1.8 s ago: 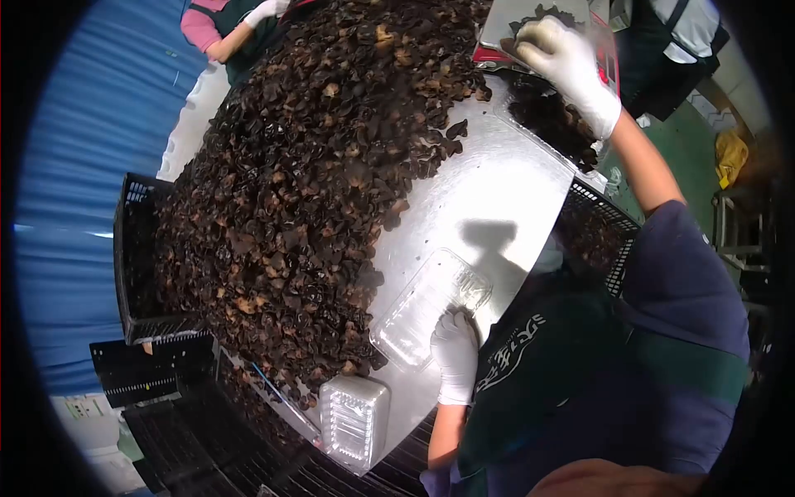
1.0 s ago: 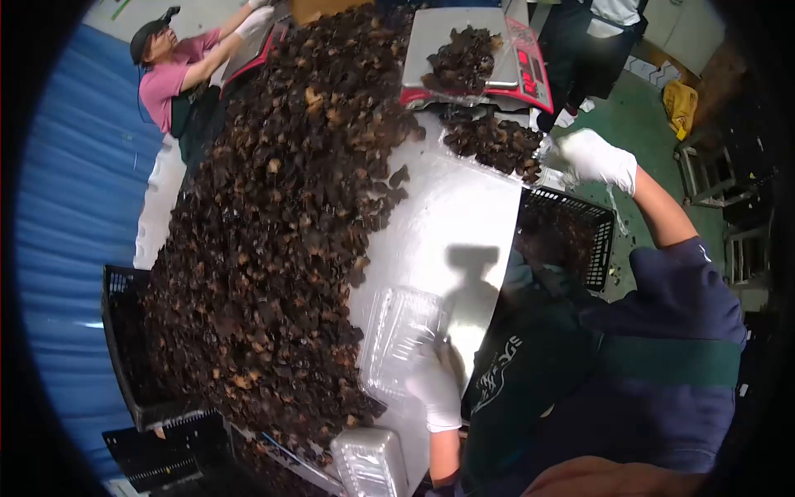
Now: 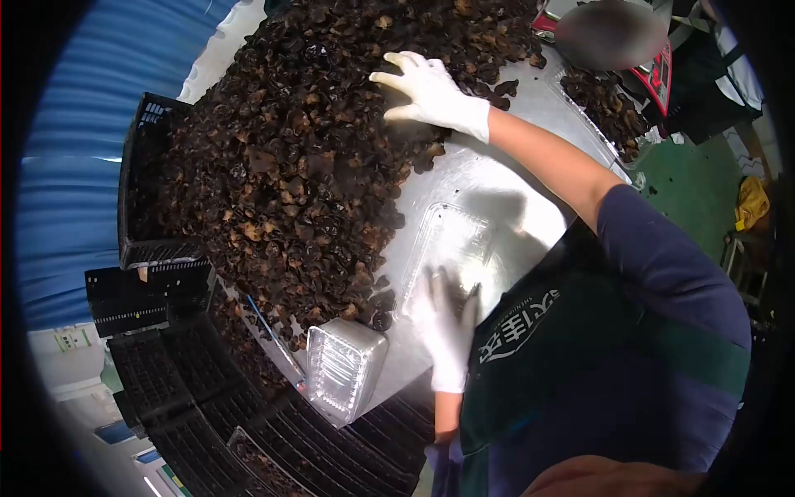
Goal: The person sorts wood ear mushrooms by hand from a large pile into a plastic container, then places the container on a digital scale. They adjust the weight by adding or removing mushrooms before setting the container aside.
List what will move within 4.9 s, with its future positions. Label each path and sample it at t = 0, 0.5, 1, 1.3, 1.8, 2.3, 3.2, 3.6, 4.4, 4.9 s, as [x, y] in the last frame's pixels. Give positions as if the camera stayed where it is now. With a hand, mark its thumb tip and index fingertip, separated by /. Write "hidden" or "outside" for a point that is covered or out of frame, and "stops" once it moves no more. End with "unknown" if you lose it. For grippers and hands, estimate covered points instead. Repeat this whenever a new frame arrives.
clear plastic container: [447, 258] [485, 258] stops
handful of dark wood ear mushrooms: hidden hidden hidden [430, 150] [470, 262] [478, 261] stops
handful of dark wood ear mushrooms: hidden hidden hidden hidden hidden [491, 139] [511, 140] [507, 153] [486, 145] [469, 153]
left hand: [475, 298]/[440, 271] [512, 291]/[520, 264] [450, 208]/[439, 186] [436, 153]/[420, 141] [479, 273]/[468, 251] [443, 164]/[423, 148] [405, 122]/[408, 112] [413, 186]/[414, 171] [474, 175]/[445, 133] [464, 170]/[457, 147]
right hand: [388, 115]/[375, 75] [469, 163]/[446, 130] [507, 150]/[507, 117] [475, 156]/[470, 118] [499, 149]/[480, 139] [485, 239]/[461, 216] [513, 145]/[506, 121] [510, 164]/[503, 125] [507, 156]/[479, 119] [477, 165]/[462, 137]

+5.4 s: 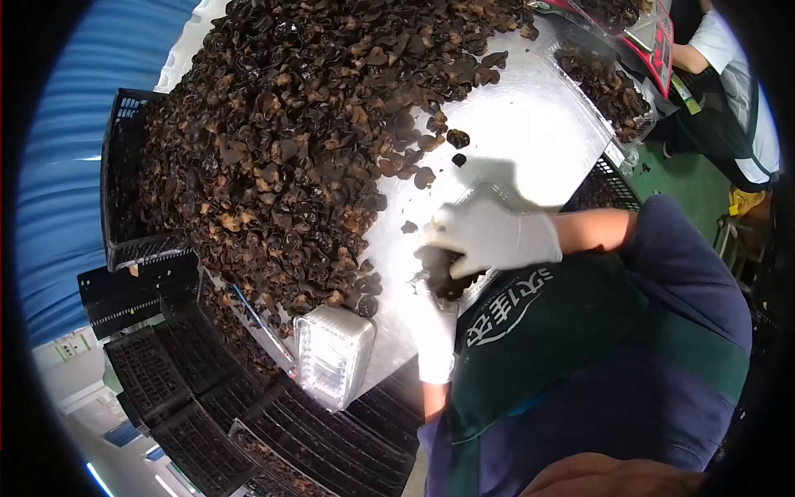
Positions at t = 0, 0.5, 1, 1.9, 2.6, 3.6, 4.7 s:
handful of dark wood ear mushrooms: [440, 263] [459, 249] [459, 249] hidden hidden hidden hidden
handful of dark wood ear mushrooms: [457, 138] [457, 135] [477, 139] [502, 231] [502, 231] [502, 231] hidden
handful of dark wood ear mushrooms: hidden hidden hidden hidden hidden [472, 94] [488, 226]
left hand: [446, 297]/[428, 274] [421, 154]/[398, 127] [384, 163]/[385, 155] [399, 295]/[393, 281] [472, 233]/[464, 220] [419, 123]/[416, 122] [415, 280]/[412, 265]
right hand: [461, 264]/[427, 240] [461, 147]/[454, 139] [475, 149]/[470, 138] [427, 196]/[421, 186] [472, 168]/[457, 135] [483, 101]/[471, 87] [500, 232]/[476, 205]

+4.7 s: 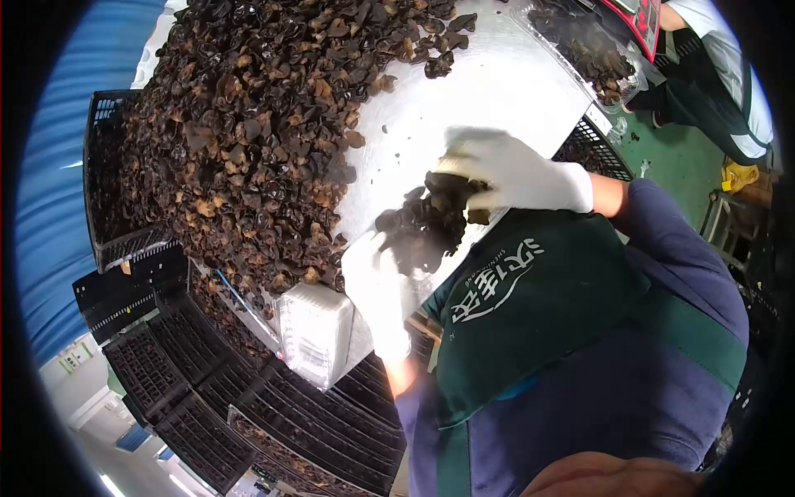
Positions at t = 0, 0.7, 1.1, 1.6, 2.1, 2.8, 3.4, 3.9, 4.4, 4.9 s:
clear plastic container: [432, 221] [484, 160] [548, 81] [535, 77] stops
clear plastic container: hidden hidden hidden [309, 339] [275, 361] [396, 286] [447, 237] [426, 239] stops
handful of dark wood ear mushrooms: [456, 193] [526, 146] hidden hidden hidden hidden hidden hidden hidden hidden
left hand: [384, 253]/[380, 237] [403, 175]/[399, 159] [475, 51]/[476, 37] [342, 354]/[329, 345] [312, 382]/[308, 379] [432, 295]/[436, 279] [472, 236]/[475, 223] [348, 264]/[313, 270] [360, 257]/[333, 257] [355, 207]/[329, 196]
right hand: [471, 198]/[442, 171] [563, 175]/[558, 157] [597, 135]/[600, 123] [533, 156]/[529, 151] [454, 28]/[450, 4] [416, 163]/[392, 146] [430, 104]/[415, 77] [343, 214]/[332, 213] [311, 250]/[306, 244] [580, 123]/[579, 121]

